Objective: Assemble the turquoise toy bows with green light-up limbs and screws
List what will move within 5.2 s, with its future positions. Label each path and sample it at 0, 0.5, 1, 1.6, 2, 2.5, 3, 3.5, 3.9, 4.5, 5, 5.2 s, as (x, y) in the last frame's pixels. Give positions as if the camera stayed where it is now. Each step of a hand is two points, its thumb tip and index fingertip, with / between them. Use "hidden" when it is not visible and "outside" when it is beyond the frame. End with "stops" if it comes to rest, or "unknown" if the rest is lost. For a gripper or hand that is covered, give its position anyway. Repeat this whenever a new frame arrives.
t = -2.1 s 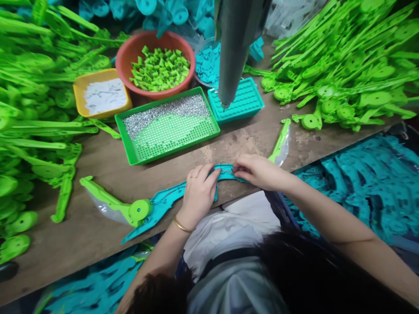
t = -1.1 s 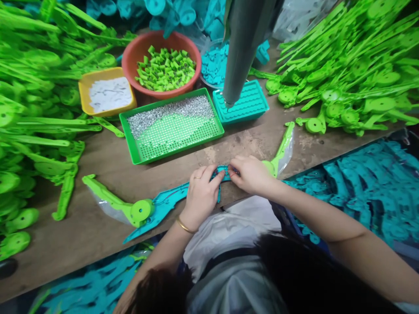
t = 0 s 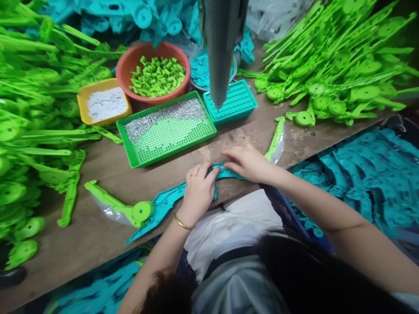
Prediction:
left hand: (214, 178)/(219, 168) (215, 177)/(219, 169) (214, 177)/(219, 169) (214, 177)/(219, 169) (214, 178)/(220, 170) (215, 178)/(221, 171) (215, 178)/(221, 171) (218, 176)/(228, 170) (228, 187)/(236, 180) (233, 187)/(236, 171) (240, 184)/(240, 172) (244, 182)/(245, 174)
right hand: (226, 163)/(220, 157) (226, 165)/(225, 165) (232, 162)/(228, 162) (230, 169)/(229, 171) (225, 170)/(220, 163) (231, 165)/(234, 168) (237, 171)/(232, 172) (232, 168)/(235, 170) (230, 167)/(235, 169) (240, 170)/(241, 171) (249, 177)/(247, 178) (251, 178)/(248, 177)

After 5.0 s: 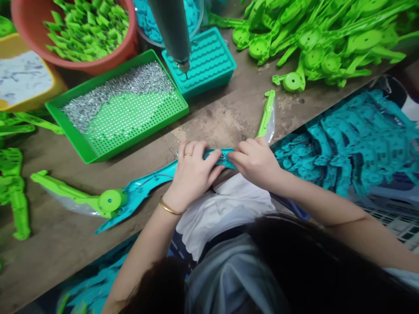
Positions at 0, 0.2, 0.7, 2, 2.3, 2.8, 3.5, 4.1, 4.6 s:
left hand: (223, 167)/(221, 154) (227, 165)/(228, 155) (231, 169)/(229, 156) (232, 169)/(229, 155) (231, 169)/(229, 155) (232, 169)/(229, 155) (231, 169)/(235, 160) (232, 169)/(234, 160) (231, 166)/(233, 156)
right hand: (232, 159)/(231, 159) (234, 159)/(232, 158) (236, 155)/(235, 156) (234, 156)/(237, 159) (233, 156)/(236, 157) (246, 162)/(241, 159) (253, 164)/(246, 165) (238, 158)/(239, 158) (239, 165)/(236, 153)

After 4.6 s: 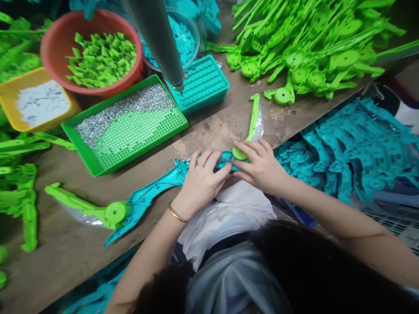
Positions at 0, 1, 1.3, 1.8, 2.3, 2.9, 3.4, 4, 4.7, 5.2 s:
turquoise bow base with green limbs: (183, 174) (183, 173) (183, 172) (182, 172) (183, 171) (188, 169) (180, 172) (176, 173) (172, 176) (173, 176)
left hand: (228, 175)/(230, 166) (229, 174)/(229, 164) (228, 173)/(229, 162) (230, 167)/(229, 161) (229, 169)/(229, 160) (194, 170)/(198, 160) (196, 176)/(195, 161) (200, 176)/(199, 163) stops
right hand: (236, 174)/(233, 163) (235, 169)/(230, 156) (232, 174)/(228, 157) (237, 157)/(231, 144) (236, 162)/(229, 155) (234, 171)/(230, 164) (224, 171)/(217, 161) (206, 174)/(202, 161) (206, 162)/(200, 158) (203, 159)/(200, 159)

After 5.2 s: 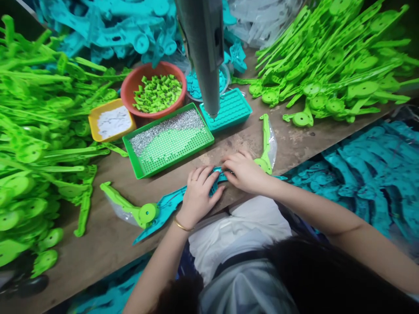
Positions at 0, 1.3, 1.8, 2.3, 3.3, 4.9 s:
left hand: (222, 188)/(221, 173) (222, 186)/(221, 173) (220, 188)/(220, 174) (220, 188)/(218, 173) (231, 189)/(233, 178) (37, 163)/(29, 130)
right hand: (225, 172)/(222, 171) (228, 179)/(226, 170) (232, 177)/(229, 171) (241, 175)/(234, 167) (253, 173)/(250, 174) (136, 109)/(142, 101)

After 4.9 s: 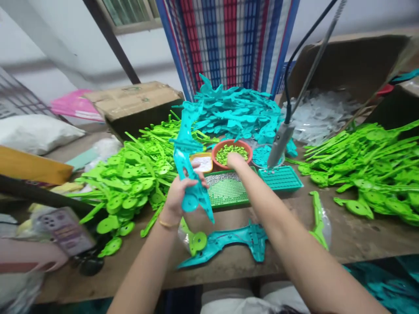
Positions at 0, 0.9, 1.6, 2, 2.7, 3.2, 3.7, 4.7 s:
turquoise bow cover shell: (185, 145) (176, 188) (188, 185) (197, 182) (150, 302) outside outside outside
small green plastic clip: hidden (224, 241) (228, 241) (233, 252) (245, 280) (236, 301) outside hidden
small green plastic clip: hidden hidden hidden hidden hidden hidden (194, 247) (224, 270)
left hand: (199, 180)/(199, 165) (180, 210)/(198, 207) (197, 214)/(210, 207) (206, 217)/(217, 209) unknown
right hand: (222, 162)/(225, 158) (222, 242)/(221, 237) (231, 241)/(226, 240) (231, 243)/(227, 242) (225, 260)/(230, 269) (216, 158)/(217, 159) (194, 242)/(195, 239) (243, 287)/(238, 268)

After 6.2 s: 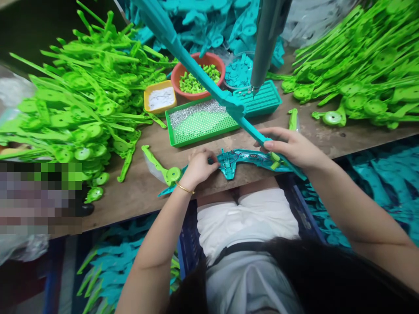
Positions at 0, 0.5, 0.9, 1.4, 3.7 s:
turquoise bow cover shell: (232, 105) (230, 120) (232, 147) (225, 154) (226, 161)
left hand: (219, 163)/(216, 163) (220, 160)/(216, 158) (192, 174)/(192, 167) (174, 182)/(161, 178) (210, 154)/(209, 153)
right hand: (260, 144)/(252, 135) (268, 146)/(261, 126) (269, 153)/(262, 136) (262, 157)/(256, 143) (261, 166)/(255, 150)

